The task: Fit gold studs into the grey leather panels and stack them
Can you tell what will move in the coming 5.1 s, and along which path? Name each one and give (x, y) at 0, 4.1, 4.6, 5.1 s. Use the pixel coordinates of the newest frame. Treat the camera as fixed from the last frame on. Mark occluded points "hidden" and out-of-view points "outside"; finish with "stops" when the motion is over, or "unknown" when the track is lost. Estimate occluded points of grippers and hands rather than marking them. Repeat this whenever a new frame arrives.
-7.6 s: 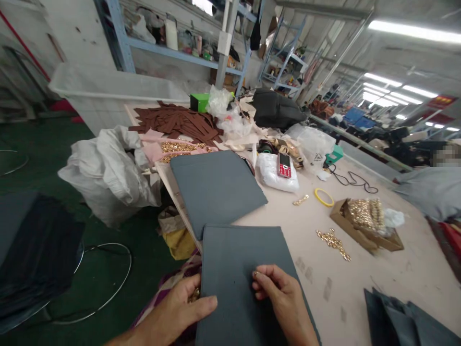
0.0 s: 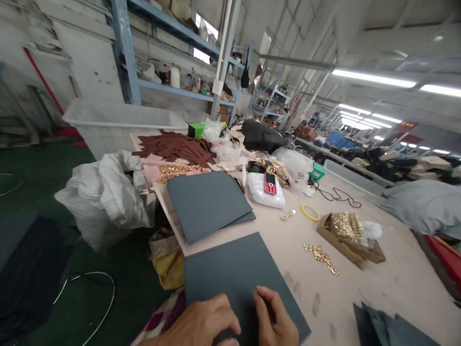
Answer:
grey leather panel: (238, 286) hidden hidden (266, 301)

